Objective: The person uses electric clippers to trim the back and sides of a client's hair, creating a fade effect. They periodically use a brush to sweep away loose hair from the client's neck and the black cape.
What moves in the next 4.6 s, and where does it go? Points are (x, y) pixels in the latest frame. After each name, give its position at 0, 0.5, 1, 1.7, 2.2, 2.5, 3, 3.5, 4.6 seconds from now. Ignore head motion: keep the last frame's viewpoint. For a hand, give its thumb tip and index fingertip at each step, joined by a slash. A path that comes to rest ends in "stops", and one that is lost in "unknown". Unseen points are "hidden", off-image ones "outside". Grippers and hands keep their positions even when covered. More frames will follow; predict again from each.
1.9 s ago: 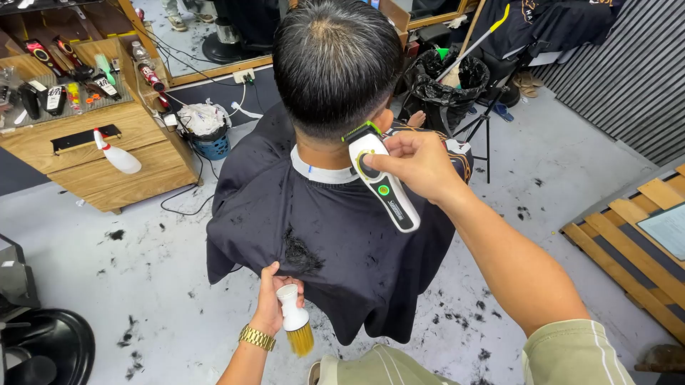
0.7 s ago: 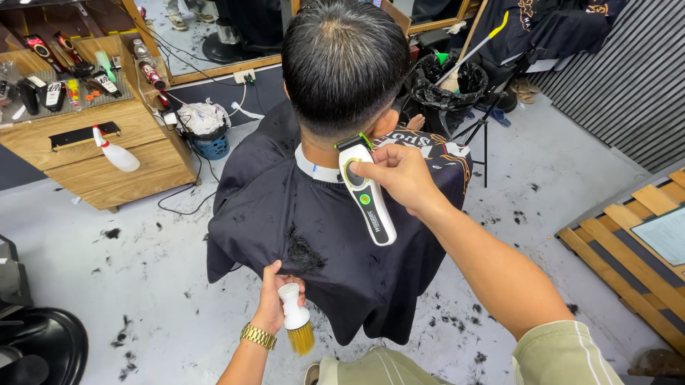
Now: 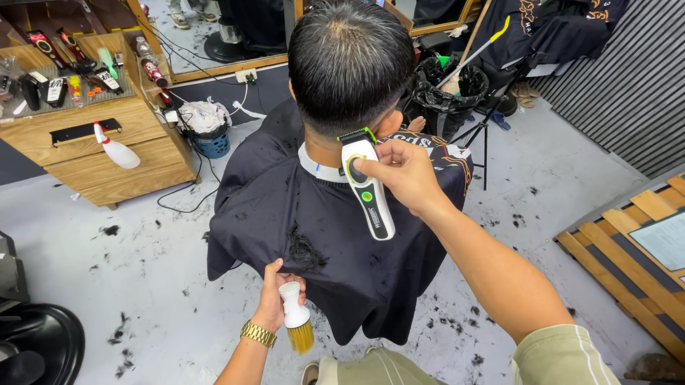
white electric hair clippers: (366, 185) (376, 184) (391, 180) (402, 167) (409, 159) (413, 157) (415, 156) (419, 153) (427, 146)
right hand: (356, 163)/(368, 161) (362, 162)/(371, 163) (375, 155)/(380, 163) (389, 143)/(386, 143) (396, 135)/(390, 135) (397, 133)/(392, 139) (398, 132)/(395, 136) (400, 130)/(403, 138) (410, 121)/(409, 129)

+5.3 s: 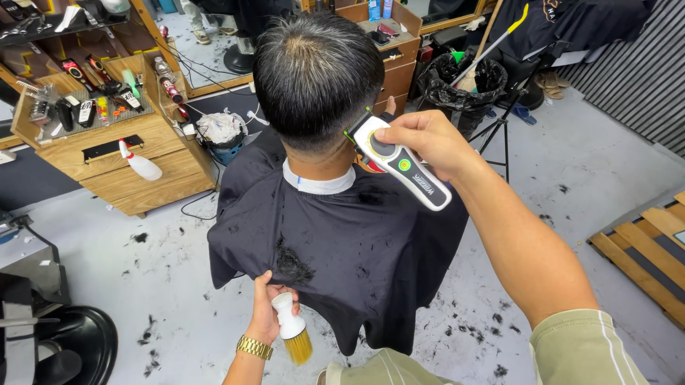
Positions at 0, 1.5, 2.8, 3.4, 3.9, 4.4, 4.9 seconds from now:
white electric hair clippers: (399, 160) (348, 201) (283, 195) (278, 194) stops
right hand: (377, 136)/(381, 143) (336, 178)/(350, 176) (290, 174)/(302, 179) (286, 174)/(295, 177) stops

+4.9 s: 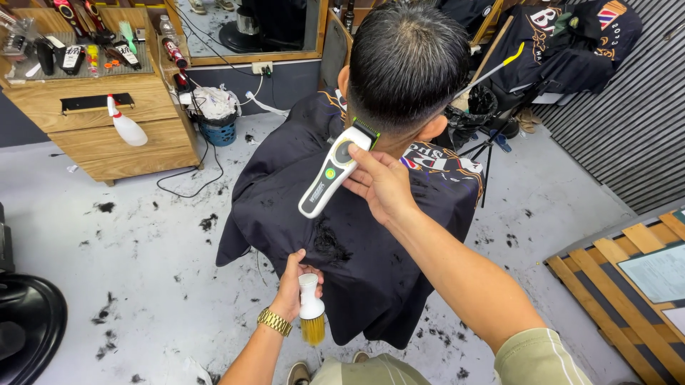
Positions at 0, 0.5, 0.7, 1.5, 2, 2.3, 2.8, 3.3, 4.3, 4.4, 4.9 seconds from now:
white electric hair clippers: (336, 169) (339, 164) (348, 178) (361, 176) (366, 189) (367, 181) (374, 184) (384, 181) (403, 179) (404, 184) (410, 180)
right hand: (353, 147)/(358, 156) (353, 147)/(363, 152) (360, 154)/(362, 160) (372, 155)/(382, 157) (374, 164)/(375, 168) (375, 157)/(381, 161) (381, 157)/(385, 162) (388, 156)/(390, 156) (403, 154)/(402, 152) (401, 160)/(398, 157) (407, 155)/(405, 155)

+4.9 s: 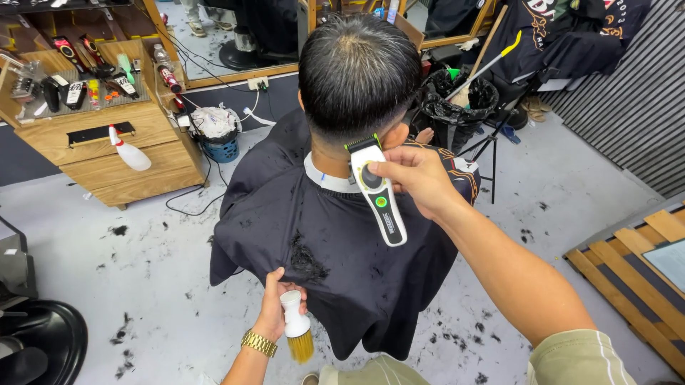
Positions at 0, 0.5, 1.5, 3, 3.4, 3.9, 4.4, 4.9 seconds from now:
white electric hair clippers: (378, 191) (382, 188) (436, 215) (346, 160) (354, 157) (357, 154) (355, 144) (357, 148)
white neck brush with yellow bristles: (296, 324) (296, 324) (315, 313) (253, 275) stops
left hand: (284, 268)/(303, 299) (283, 268)/(303, 299) (279, 265)/(302, 288) (235, 223)/(245, 235) (233, 224)/(244, 234) (232, 224)/(244, 237) (231, 226)/(243, 237) (230, 222)/(237, 240)
right hand: (371, 167)/(371, 166) (374, 166)/(374, 165) (431, 183)/(413, 202) (336, 140)/(343, 141) (341, 131)/(346, 143) (346, 128)/(348, 138) (344, 120)/(345, 125) (347, 119)/(354, 138)

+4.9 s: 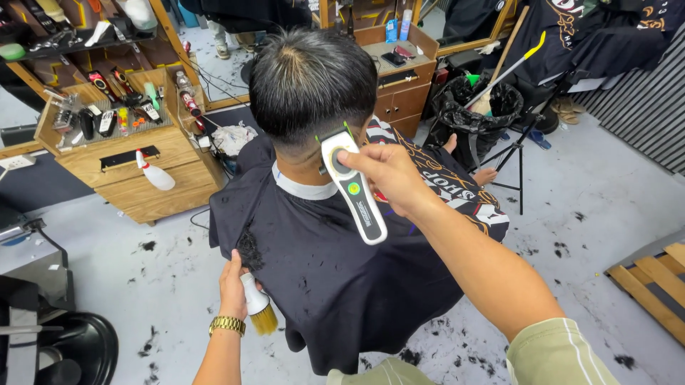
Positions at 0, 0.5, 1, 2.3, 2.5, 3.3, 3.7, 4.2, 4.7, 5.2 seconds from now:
white electric hair clippers: (351, 184) (355, 188) (352, 177) (360, 186) (359, 183) (361, 181) (366, 186) (362, 189) (364, 185) (368, 180)
left hand: (236, 250)/(244, 268) (237, 250)/(243, 271) (237, 252)/(250, 267) (235, 251)/(249, 258) (234, 252)/(249, 257) (236, 252)/(245, 256) (233, 248)/(252, 257) (233, 251)/(250, 258) (231, 254)/(242, 258) (230, 255)/(242, 258)
right hand: (340, 155)/(348, 173) (343, 160)/(359, 177) (343, 151)/(345, 158) (352, 153)/(345, 166) (353, 152)/(345, 163) (358, 147)/(344, 164) (366, 151)/(339, 164) (365, 155)/(337, 166) (367, 152)/(339, 165) (372, 148)/(346, 157)

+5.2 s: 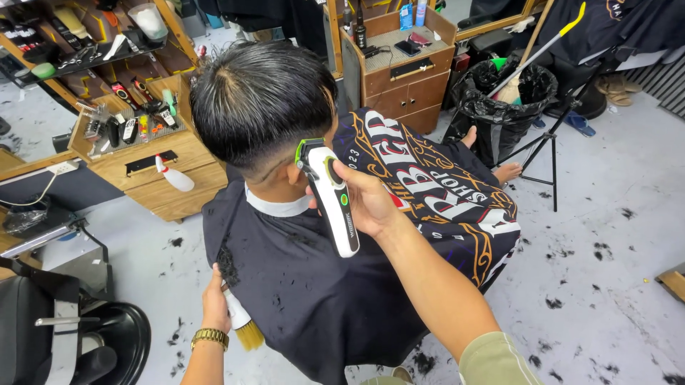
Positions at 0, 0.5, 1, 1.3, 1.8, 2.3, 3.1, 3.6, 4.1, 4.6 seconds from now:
white electric hair clippers: (333, 197) (336, 197) (337, 197) (337, 196) (335, 202) (326, 202) (324, 199) (318, 200) (311, 209) (313, 213)
left hand: (215, 265)/(232, 266) (215, 264)/(231, 267) (215, 264)/(231, 265) (216, 265)/(230, 266) (216, 265)/(229, 265) (217, 264)/(232, 264) (219, 265)/(233, 266) (221, 263)/(234, 268) (223, 263)/(227, 284) (225, 261)/(227, 281)
right hand: (335, 163)/(310, 173) (336, 164)/(312, 176) (337, 164)/(312, 178) (336, 164)/(312, 176) (330, 168)/(309, 181) (323, 170)/(306, 187) (318, 171)/(310, 180) (312, 171)/(319, 182) (294, 180)/(307, 187) (293, 184)/(312, 193)

